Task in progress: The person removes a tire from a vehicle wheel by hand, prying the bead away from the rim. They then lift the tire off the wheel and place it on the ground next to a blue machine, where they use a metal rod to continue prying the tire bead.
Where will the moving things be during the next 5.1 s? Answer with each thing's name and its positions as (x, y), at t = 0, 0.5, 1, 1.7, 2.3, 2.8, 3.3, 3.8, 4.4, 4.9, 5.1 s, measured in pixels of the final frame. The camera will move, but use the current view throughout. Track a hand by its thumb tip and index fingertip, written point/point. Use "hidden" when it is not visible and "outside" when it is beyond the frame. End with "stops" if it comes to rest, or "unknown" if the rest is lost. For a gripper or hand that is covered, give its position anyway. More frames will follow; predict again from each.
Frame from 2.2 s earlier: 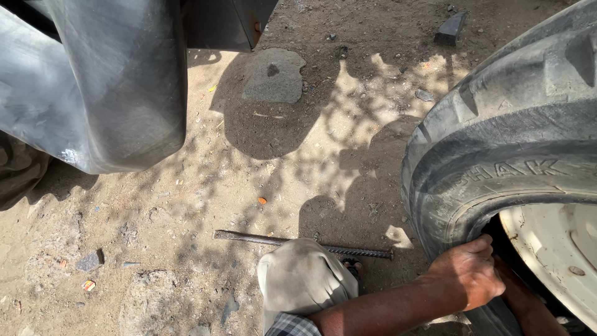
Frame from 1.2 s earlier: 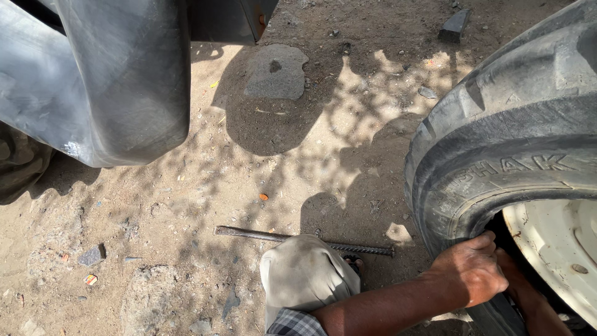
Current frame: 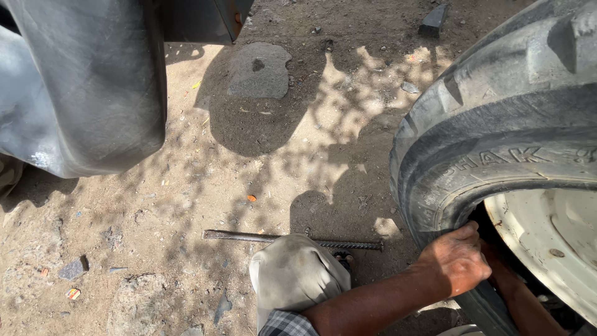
black ribbed tractor tire: (499, 140) (563, 153) (573, 158) (584, 165) outside outside outside outside outside outside outside
dark checked rag: hidden (556, 299) (556, 299) (515, 290) (498, 279) outside outside stops
wooden-handled metal awl: hidden hidden (436, 290) hidden hidden outside outside outside hidden hidden hidden
left hand: (472, 236)/(478, 232) (444, 250)/(444, 249) (442, 250)/(442, 245) (448, 255)/(443, 252) (437, 250)/(434, 246) (434, 261)/(441, 244) (436, 273)/(445, 254) (477, 290)/(474, 281) unknown
right hand: (461, 225)/(463, 230) (496, 288)/(487, 277) (427, 314)/(418, 293) (503, 299)/(506, 306) (498, 295)/(495, 294) outside outside outside unknown

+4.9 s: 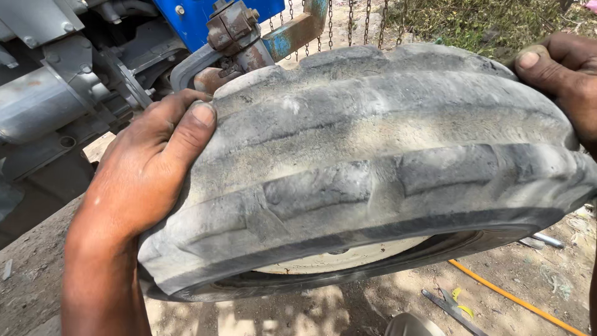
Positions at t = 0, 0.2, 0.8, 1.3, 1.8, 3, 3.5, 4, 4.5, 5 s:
black ribbed tractor tire: (364, 168) (395, 194) (434, 4) outside outside outside outside outside outside outside
wooden-handled metal awl: (528, 52) (567, 14) outside hidden hidden hidden hidden hidden hidden hidden
left hand: (208, 111)/(211, 101) (248, 132)/(218, 102) outside outside (176, 7)/(175, 93) outside/(335, 16) outside/(127, 117) (37, 187)/(7, 201) outside outside
right hand: (514, 62)/(507, 75) (526, 77)/(512, 83) outside unknown

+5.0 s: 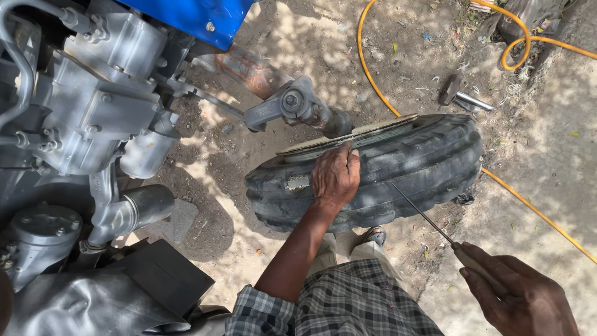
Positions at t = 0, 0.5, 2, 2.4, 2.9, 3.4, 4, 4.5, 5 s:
black ribbed tractor tire: (368, 175) (359, 178) (367, 180) (354, 181) (353, 179) (355, 177) (359, 182) stops
wooden-handled metal awl: (453, 244) (431, 225) (443, 217) (430, 220) (433, 209) (442, 197) (451, 200) (449, 204) (445, 206)
left hand: (355, 153)/(349, 142) (357, 153)/(352, 142) (335, 221)/(291, 172) (315, 222)/(280, 169) (314, 223)/(285, 169) stops
right hand: (470, 278)/(469, 247) (447, 257)/(440, 229) (460, 244)/(452, 223) (443, 246)/(439, 226) (455, 235)/(444, 214) (461, 220)/(456, 206) (470, 215)/(465, 203) (464, 227)/(460, 204) (460, 225)/(455, 204)

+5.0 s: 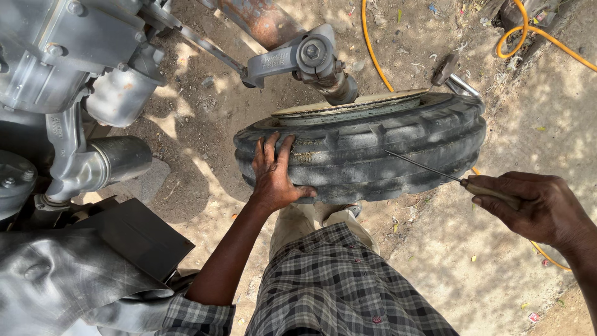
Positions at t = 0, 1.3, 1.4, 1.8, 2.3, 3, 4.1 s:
wooden-handled metal awl: (461, 182) (425, 210) (442, 201) (455, 187) (460, 166) (448, 202) (488, 198)
left hand: (317, 197)/(291, 137) (315, 195)/(293, 135) (316, 195)/(292, 135) (317, 196)/(293, 136) (318, 194)/(293, 135) (320, 193)/(294, 135) (326, 189)/(300, 133)
right hand: (475, 202)/(472, 180) (430, 224)/(434, 207) (452, 222)/(454, 201) (463, 207)/(465, 187) (479, 194)/(474, 175) (456, 226)/(457, 205) (474, 209)/(478, 194)

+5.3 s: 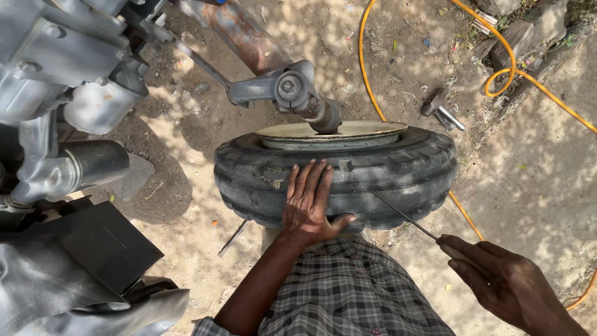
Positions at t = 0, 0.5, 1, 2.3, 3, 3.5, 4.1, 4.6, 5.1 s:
black ribbed tractor tire: (336, 181) (339, 168) (337, 172) (329, 176) (330, 179) (329, 180) (326, 178) (333, 174) (325, 166)
wooden-handled metal awl: (437, 240) (499, 197) (454, 208) (407, 215) (429, 222) (421, 185) (416, 231) (466, 194) (458, 149)
left hand: (355, 219)/(330, 168) (354, 206)/(326, 163) (362, 211)/(330, 162) (374, 209)/(346, 160) (371, 215)/(348, 162) (370, 222)/(351, 166) (375, 214)/(353, 164) (377, 210)/(353, 156) (371, 210)/(347, 152)
right hand: (458, 266)/(448, 239) (504, 227)/(495, 205) (482, 219)/(469, 198) (414, 244)/(419, 223) (437, 241)/(438, 221) (428, 189)/(430, 182) (418, 251)/(425, 235) (489, 203)/(479, 192) (469, 143)/(469, 140)

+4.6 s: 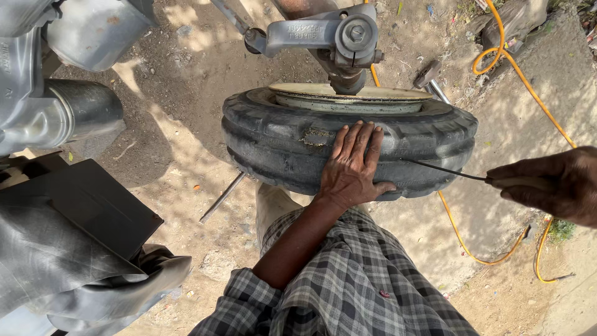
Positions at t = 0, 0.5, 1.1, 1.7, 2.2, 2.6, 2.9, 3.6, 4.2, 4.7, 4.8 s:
black ribbed tractor tire: (350, 146) (343, 135) (360, 134) (353, 144) (355, 134) (345, 126) (347, 123) (350, 126) (352, 126) (352, 122) (346, 123)
wooden-handled metal awl: (484, 179) (479, 130) (503, 117) (492, 154) (486, 127) (476, 168) (452, 171) (467, 160) (473, 157) (482, 114) (471, 100)
left hand: (393, 189)/(378, 128) (388, 189)/(374, 123) (347, 173)/(282, 168) (303, 171)/(293, 171) (305, 167)/(295, 171) (304, 163)/(293, 175) (306, 158)/(293, 173) (304, 155)/(284, 164) (301, 158)/(285, 167) (301, 155)/(285, 162) (300, 157)/(285, 162)
right hand: (508, 191)/(498, 178) (494, 126)/(490, 122) (528, 119)/(509, 104) (501, 150)/(502, 153) (512, 137)/(523, 130) (483, 173)/(485, 170) (459, 176)/(457, 178) (483, 164)/(485, 166) (490, 167)/(493, 156) (491, 122)/(485, 105) (487, 105)/(483, 89)

